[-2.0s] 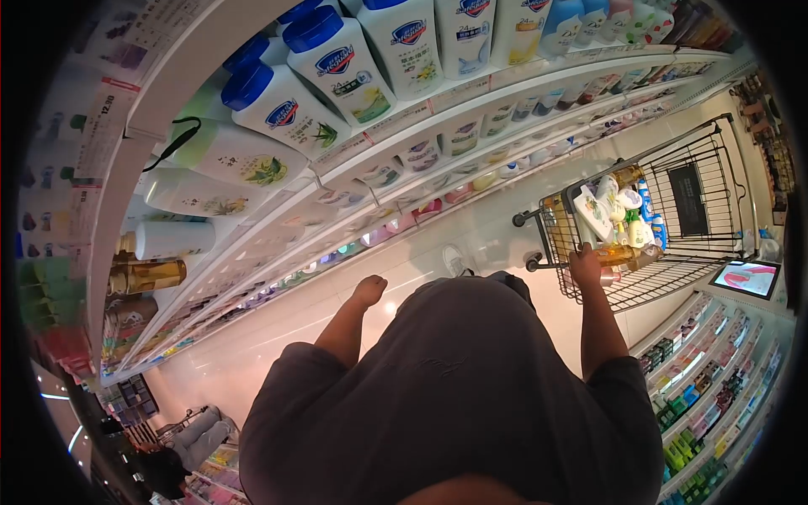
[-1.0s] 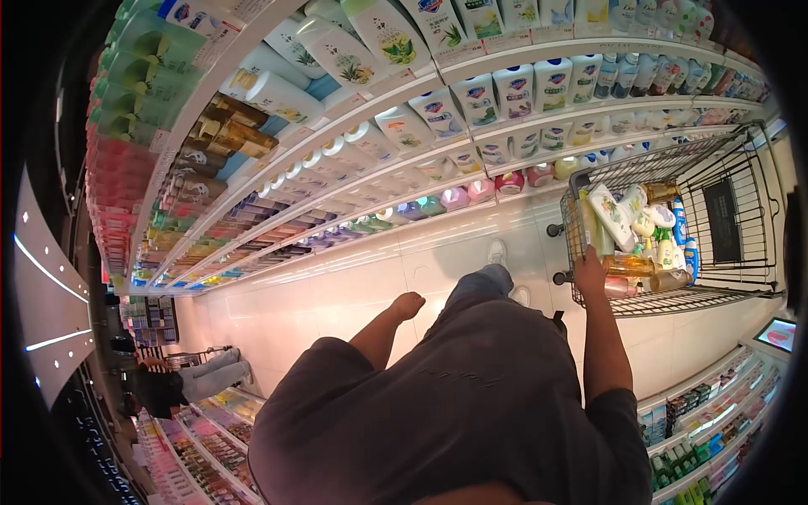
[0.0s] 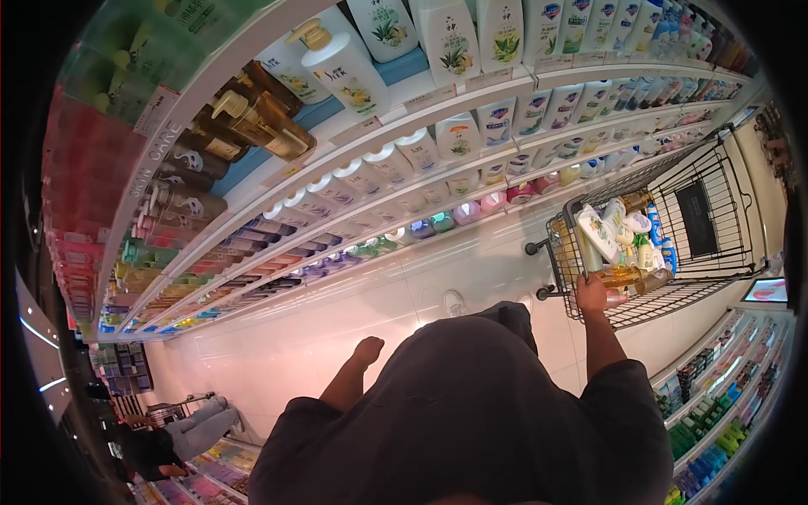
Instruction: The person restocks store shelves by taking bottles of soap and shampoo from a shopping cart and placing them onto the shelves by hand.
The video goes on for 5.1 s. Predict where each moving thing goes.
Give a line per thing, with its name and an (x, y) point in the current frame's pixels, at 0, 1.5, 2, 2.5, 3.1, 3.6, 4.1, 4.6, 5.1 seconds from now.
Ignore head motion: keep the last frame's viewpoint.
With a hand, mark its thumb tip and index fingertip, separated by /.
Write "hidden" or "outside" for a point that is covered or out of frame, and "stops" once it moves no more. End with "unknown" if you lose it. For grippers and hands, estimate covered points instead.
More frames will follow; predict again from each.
wire shopping cart: (650, 234) (652, 253) (644, 242) stops
white bottle with leaf print: (597, 234) (597, 234) (570, 244) (574, 252) (575, 246) (492, 168) (438, 162) (389, 129) (388, 52)
left hand: (381, 348)/(379, 347) (405, 286)/(403, 294) (397, 310)/(394, 314) (431, 284)/(424, 281) (554, 213)/(549, 196) (432, 190)/(441, 172) (382, 204)/(397, 180) (366, 144)/(367, 106) (394, 56)/(366, 37)
right hand: (582, 275)/(585, 279) (572, 281)/(571, 283) (586, 267)/(603, 250) (588, 279)/(603, 267) (615, 288)/(632, 243) (523, 180)/(520, 162) (414, 170)/(425, 152) (397, 147)/(400, 114) (541, 186)/(544, 167)

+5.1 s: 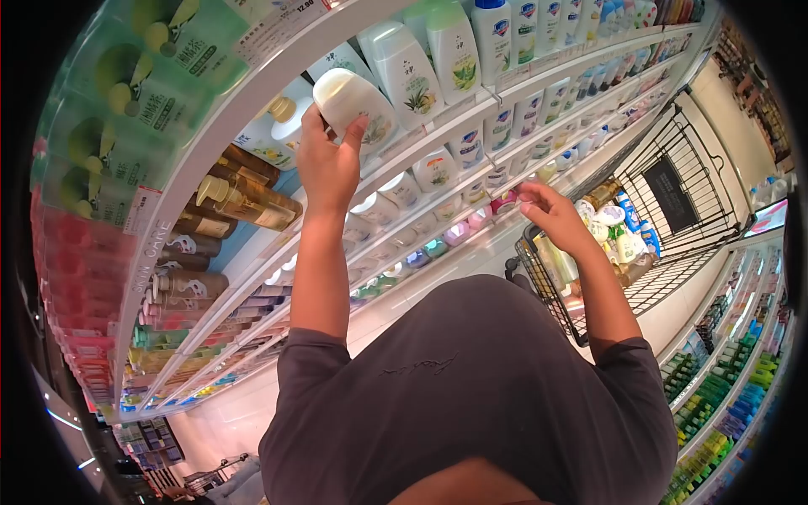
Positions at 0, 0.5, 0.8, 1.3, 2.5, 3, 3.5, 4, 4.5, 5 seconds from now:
white bottle with gold pump: (586, 215) (586, 215) (586, 215) (586, 215) (586, 215) (589, 208) (584, 223) (590, 213) (379, 228) (297, 234)
left hand: (365, 119)/(334, 103) (365, 104)/(326, 80) (348, 91)/(316, 67) (332, 83)/(320, 65) (449, 235)/(446, 224) (417, 314)/(406, 308) (427, 294)/(418, 290) (455, 235)/(453, 218) (333, 213)/(326, 176) (270, 235)/(255, 210)
right hand: (524, 208)/(523, 188) (552, 218)/(551, 208) (551, 227)/(551, 216) (552, 229)/(552, 221) (575, 258)/(581, 264) (574, 216)/(597, 225) (583, 226)/(589, 232) (593, 239)/(607, 215) (435, 275)/(424, 212) (378, 252)/(354, 206)

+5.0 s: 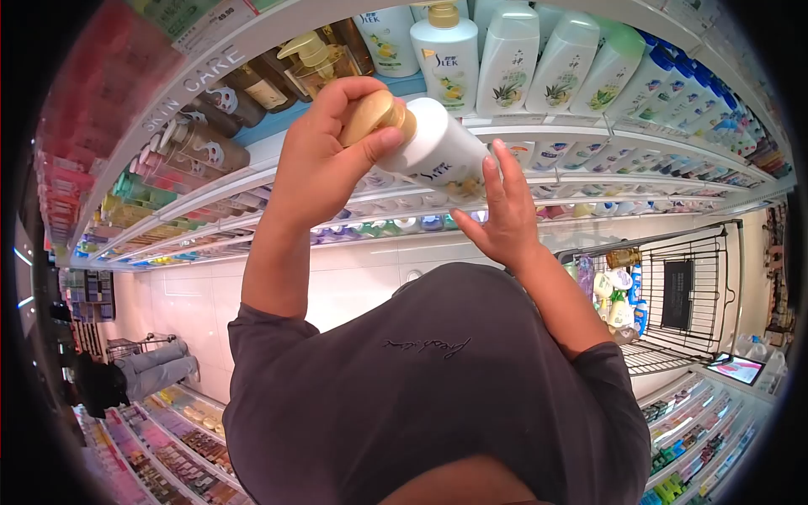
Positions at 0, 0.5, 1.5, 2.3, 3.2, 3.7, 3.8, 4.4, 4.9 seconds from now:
white bottle with gold pump: (429, 149) (391, 84) (398, 74) (391, 73) stops
amber pump bottle: (318, 69) (318, 69) (318, 69) (318, 69) (318, 69) (318, 69) (318, 69) (318, 69) (337, 88)
left hand: (398, 132)/(385, 93) (361, 78)/(353, 40) (385, 34)/(381, 14) (347, 30)/(371, 16) (450, 20)/(432, 17) outside (444, 2)/outside (323, 97)/(287, 83) (353, 107)/(320, 94)
right hand: (462, 209)/(490, 155) (509, 238)/(530, 197) (537, 252)/(555, 219) (545, 279)/(568, 259) stops

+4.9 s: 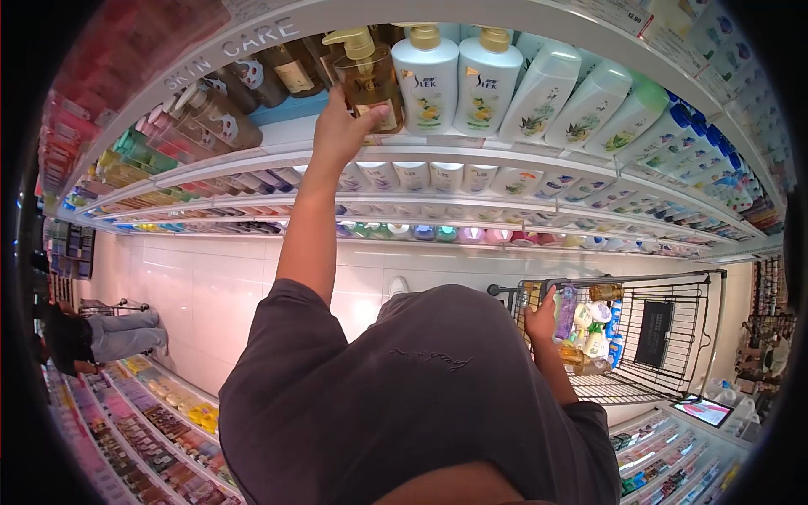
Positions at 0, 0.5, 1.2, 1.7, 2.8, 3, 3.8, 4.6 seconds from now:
wire shopping cart: (621, 332) (615, 336) (596, 334) (586, 325) (560, 360) (556, 359) (550, 343) (550, 343)
amber pump bottle: (606, 292) (606, 292) (606, 292) (606, 292) (606, 292) (606, 292) (606, 292) (554, 301)
left hand: (386, 109)/(353, 88) (377, 109)/(353, 86) (329, 114)/(316, 94) (333, 84)/(319, 98) (324, 142)/(323, 150) (358, 248)/(355, 254) (340, 265)/(334, 262) (327, 273)/(322, 275)
right hand: (529, 308)/(559, 286) (527, 310)/(557, 285) (524, 323)/(545, 322) (514, 324)/(536, 324) (457, 334)/(470, 331) (449, 332)/(460, 334) (536, 318)/(536, 326) (561, 295)/(576, 309)

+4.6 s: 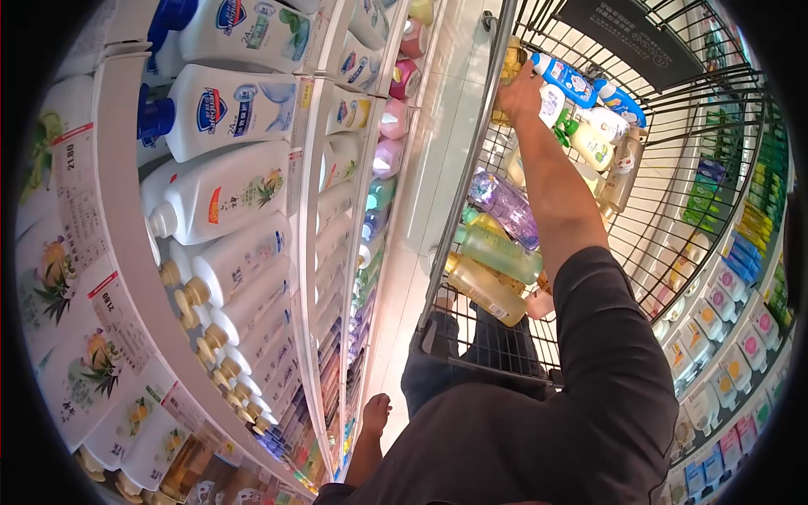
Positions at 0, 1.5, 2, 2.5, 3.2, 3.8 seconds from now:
amber pump bottle: (509, 78) outside outside (205, 499) (193, 460) (194, 465)
orange-gold clear bottle: (570, 419) (570, 419) (570, 419) (570, 419) (570, 330) (575, 326)
left hand: (387, 398)/(389, 396) outside (226, 502)/(205, 493) (215, 492)/(199, 477) (213, 476)/(199, 463) (223, 466)/(205, 456)
right hand: (501, 81)/(534, 62) outside (413, 443)/(395, 427) (545, 319)/(563, 283) (572, 272)/(587, 262) (560, 255)/(588, 255)

